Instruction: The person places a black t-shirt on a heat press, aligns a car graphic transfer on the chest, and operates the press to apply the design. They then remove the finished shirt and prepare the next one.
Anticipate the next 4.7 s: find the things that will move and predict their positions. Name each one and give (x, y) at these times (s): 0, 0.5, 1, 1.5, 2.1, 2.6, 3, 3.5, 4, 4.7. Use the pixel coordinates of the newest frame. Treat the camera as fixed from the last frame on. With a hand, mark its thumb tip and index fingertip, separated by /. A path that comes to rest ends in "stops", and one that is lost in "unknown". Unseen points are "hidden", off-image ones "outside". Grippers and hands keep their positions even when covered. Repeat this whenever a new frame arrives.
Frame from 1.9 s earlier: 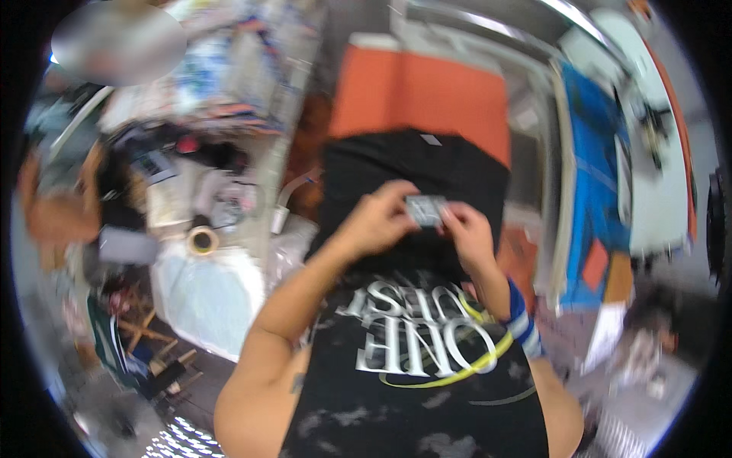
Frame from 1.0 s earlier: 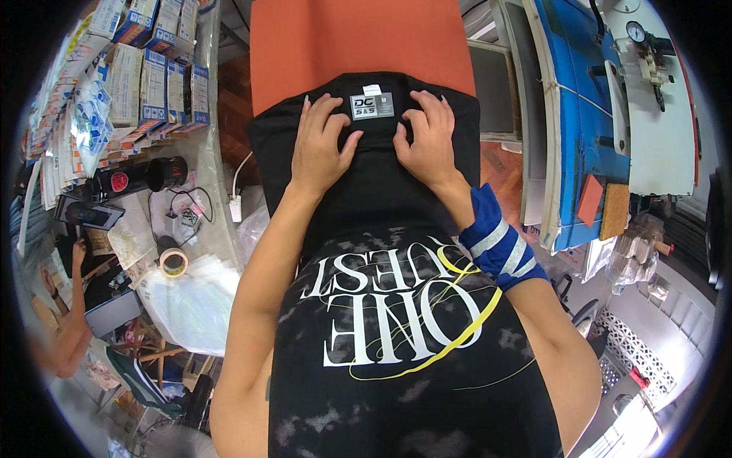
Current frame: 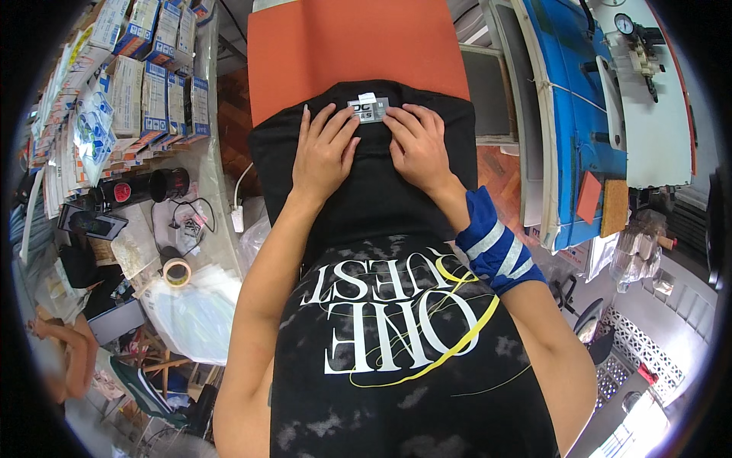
blue and white heat press head: (612, 114) (612, 114) (602, 116) (528, 130) (317, 175) (385, 186) (420, 155) (431, 143) (426, 129) (435, 143)
left hand: (353, 139)/(357, 120) (239, 200)/(246, 194) (469, 399)/(479, 400) (350, 280)/(345, 274) (329, 284)/(327, 282) (341, 292)/(340, 293) (359, 265)/(358, 265) (372, 286)/(372, 288) (367, 287)/(369, 287) (366, 275)/(359, 274)
right hand: (394, 137)/(387, 120) (611, 157)/(617, 153) (617, 157)/(627, 167) (538, 171)/(597, 165) (402, 182)/(530, 146) (456, 219)/(465, 213) (375, 213)/(389, 195) (364, 211)/(382, 190) (358, 219)/(374, 198) (376, 217)/(393, 195)

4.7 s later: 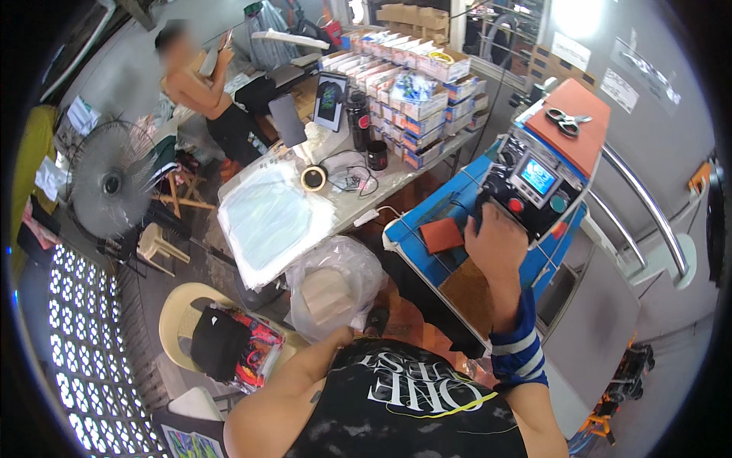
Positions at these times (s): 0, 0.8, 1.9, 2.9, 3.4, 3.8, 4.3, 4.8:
blue and white heat press head: (515, 200) (486, 191) (489, 180) (491, 176) (498, 188) (515, 195) stops
left hand: (354, 345)/(350, 341) (338, 257)/(339, 256) unknown
right hand: (472, 218)/(485, 215) (482, 220)/(494, 225) (488, 219)/(499, 235) (487, 216)/(500, 229) (468, 213)/(485, 223) (466, 220)/(480, 216) (457, 220)/(474, 215) (456, 219)/(472, 211)

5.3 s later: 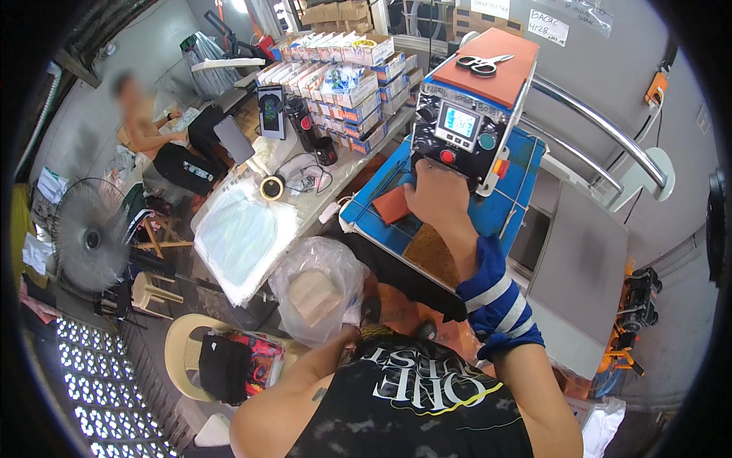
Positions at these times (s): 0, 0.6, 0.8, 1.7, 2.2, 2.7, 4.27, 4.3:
black t-shirt: (383, 267) (383, 267) (383, 267) (383, 267) (383, 267) (383, 267) (419, 234) (413, 237)
blue and white heat press head: (457, 155) (496, 175) (520, 184) (584, 241) (606, 249) (610, 251) (599, 203) (599, 203)
small red square pad: hidden hidden hidden hidden (555, 284) (576, 329) hidden hidden
left hand: (371, 311)/(364, 305) outside outside (448, 172)/(450, 169) (555, 243)/(560, 254) (410, 191)/(404, 196) (334, 132)/(339, 124) (335, 128)/(338, 121)
right hand: (410, 185)/(425, 174) (462, 206)/(478, 199) (482, 218)/(502, 220) (594, 277)/(604, 285) (616, 280)/(610, 296) (618, 322)/(630, 330) (554, 267)/(556, 257) (557, 264)/(559, 254)

